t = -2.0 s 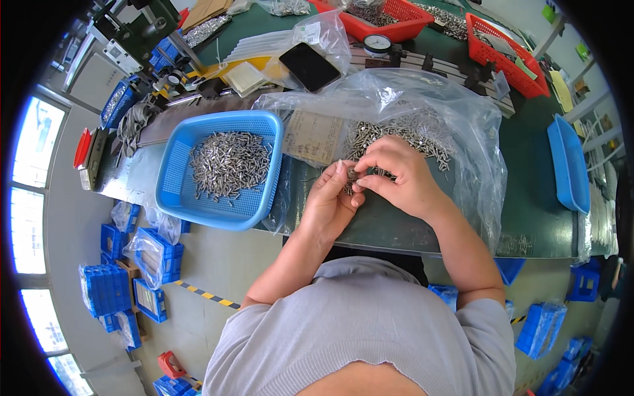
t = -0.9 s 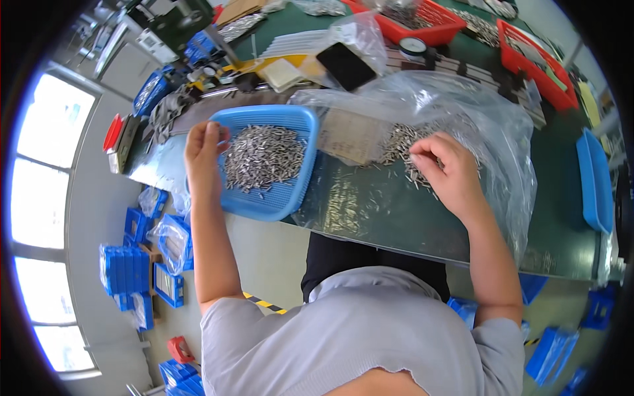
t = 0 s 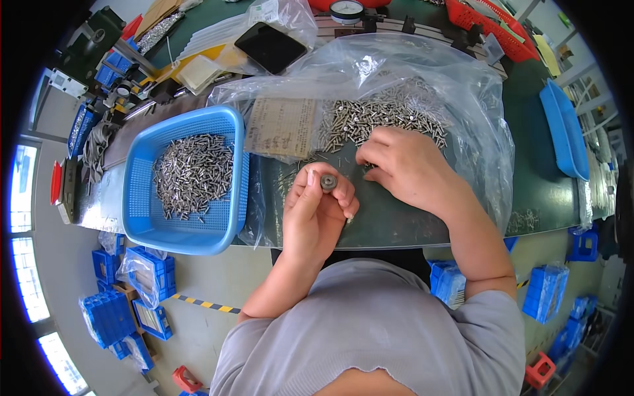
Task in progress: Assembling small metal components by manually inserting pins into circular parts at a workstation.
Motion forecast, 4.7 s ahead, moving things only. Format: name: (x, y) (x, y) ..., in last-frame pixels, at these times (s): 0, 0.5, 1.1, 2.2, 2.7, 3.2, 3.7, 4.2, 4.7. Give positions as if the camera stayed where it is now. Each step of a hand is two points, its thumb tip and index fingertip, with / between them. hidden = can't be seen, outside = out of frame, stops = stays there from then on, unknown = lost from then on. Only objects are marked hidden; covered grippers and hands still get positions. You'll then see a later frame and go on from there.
small round metal ring: (328, 181) (335, 182) (343, 187) (335, 176) (339, 178) (342, 182) (338, 182) (345, 182) (333, 174)
small metal pin: hidden hidden hidden hidden (356, 160) (344, 178) (338, 182) hidden hidden
left hand: (310, 172)/(332, 172) (316, 173)/(333, 172) (327, 175)/(342, 178) (320, 172)/(338, 161) (325, 174)/(338, 167) (327, 174)/(340, 171) (322, 173)/(339, 175) (326, 174)/(340, 177) (317, 171)/(334, 163)
right hand: (375, 173)/(374, 160) (365, 160)/(370, 155) (347, 181)/(355, 177) (368, 158)/(366, 150) (366, 159)/(366, 153) (354, 178)/(359, 169) (355, 176)/(350, 165) (356, 177)/(355, 165) (368, 164)/(366, 155)

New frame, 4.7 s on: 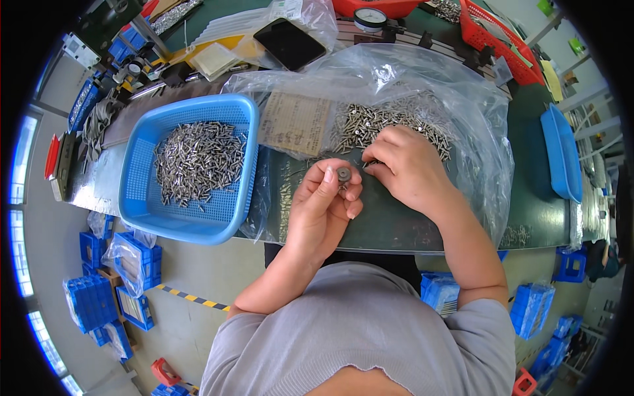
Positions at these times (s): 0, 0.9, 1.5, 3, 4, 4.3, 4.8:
left hand: (328, 169)/(345, 163) (338, 172)/(351, 172) (335, 172)/(351, 176) (333, 174)/(345, 167) (337, 174)/(352, 178) (326, 170)/(346, 162) (335, 174)/(347, 170)
right hand: (376, 169)/(375, 159) (358, 178)/(367, 176) (360, 186)/(363, 173) (367, 169)/(370, 168) (362, 178)/(367, 167) (379, 169)/(380, 159) (372, 172)/(371, 167)

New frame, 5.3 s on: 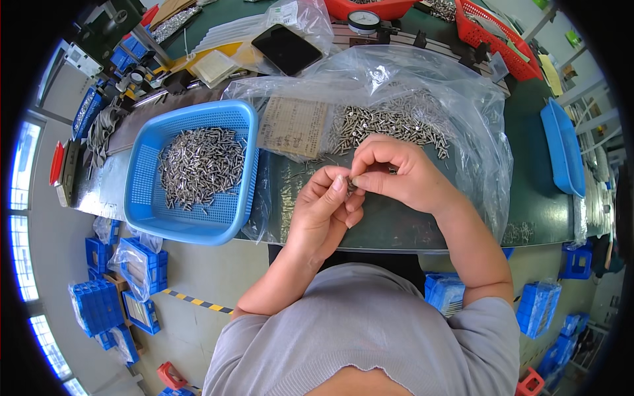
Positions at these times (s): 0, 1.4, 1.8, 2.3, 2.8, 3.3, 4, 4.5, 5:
small round metal ring: (351, 184) (340, 181) (341, 181) (348, 184) (347, 190) (340, 175) (344, 183) (347, 187) (341, 176)
left hand: (337, 176)/(348, 175) (325, 173)/(340, 172) (325, 172)/(340, 172) (331, 174)/(344, 174) (335, 178)/(351, 183) (324, 171)/(343, 165) (330, 174)/(345, 172) (334, 177)/(347, 179) (327, 173)/(341, 170)
right hand: (362, 182)/(361, 176) (370, 161)/(372, 153) (367, 167)/(367, 164) (359, 180)/(363, 177) (357, 189)/(360, 175) (380, 162)/(378, 153) (368, 172)/(375, 167) (353, 187)/(359, 178) (369, 175)/(372, 166)

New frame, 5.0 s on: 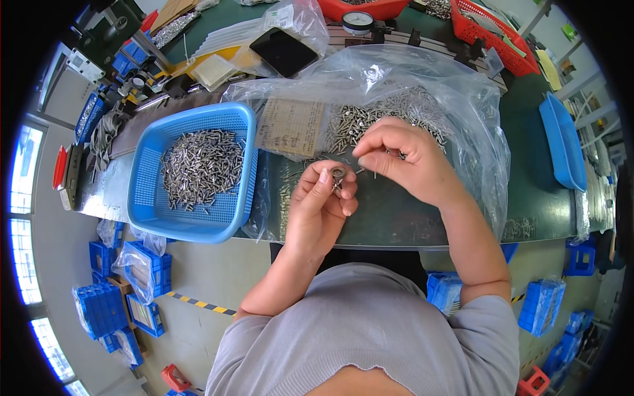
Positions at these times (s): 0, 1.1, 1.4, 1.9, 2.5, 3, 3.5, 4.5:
small round metal ring: (338, 173) (348, 181) (348, 186) (337, 175) (341, 176) (344, 179) (346, 182) (342, 175)
left hand: (324, 171)/(338, 168) (336, 173)/(346, 170) (337, 178)/(351, 180) (322, 169)/(341, 164) (325, 169)/(344, 163) (329, 170)/(344, 170) (335, 171)/(346, 174) (327, 169)/(342, 163)
right hand: (365, 172)/(368, 163) (358, 179)/(366, 174) (355, 188)/(358, 174) (380, 156)/(379, 148) (377, 164)/(379, 160) (359, 169)/(364, 167) (350, 180)/(356, 174) (371, 158)/(369, 148)

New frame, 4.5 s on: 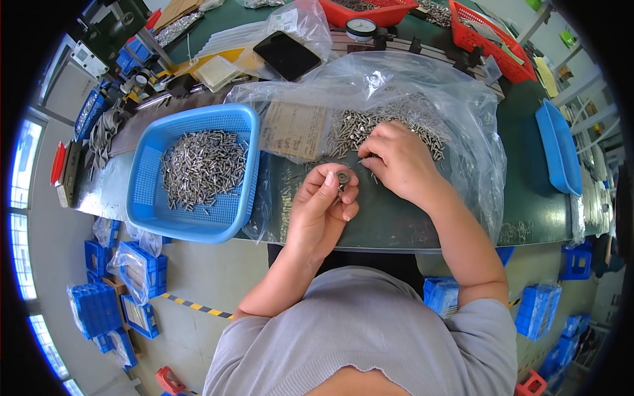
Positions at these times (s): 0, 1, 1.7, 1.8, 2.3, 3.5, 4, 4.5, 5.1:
left hand: (328, 172)/(343, 167) (332, 177)/(345, 185) (325, 171)/(343, 169) (326, 171)/(343, 169) (334, 175)/(346, 177) (330, 173)/(344, 173) (334, 176)/(347, 175) (333, 176)/(349, 176) (331, 173)/(349, 167)
right hand: (370, 162)/(369, 153) (349, 190)/(353, 178) (384, 178)/(379, 170) (382, 177)/(378, 170) (360, 176)/(365, 174) (373, 179)/(374, 172) (359, 178)/(360, 172) (359, 183)/(353, 169) (391, 167)/(391, 159)

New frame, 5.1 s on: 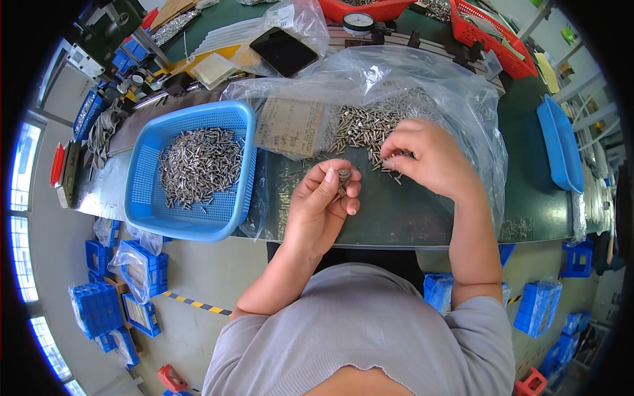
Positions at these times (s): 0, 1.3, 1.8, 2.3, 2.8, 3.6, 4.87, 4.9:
right hand: (391, 163)/(390, 155) (354, 183)/(360, 170) (378, 154)/(379, 145) (371, 162)/(376, 155) (355, 173)/(357, 171) (370, 154)/(369, 148) (353, 180)/(354, 169) (355, 180)/(356, 169)

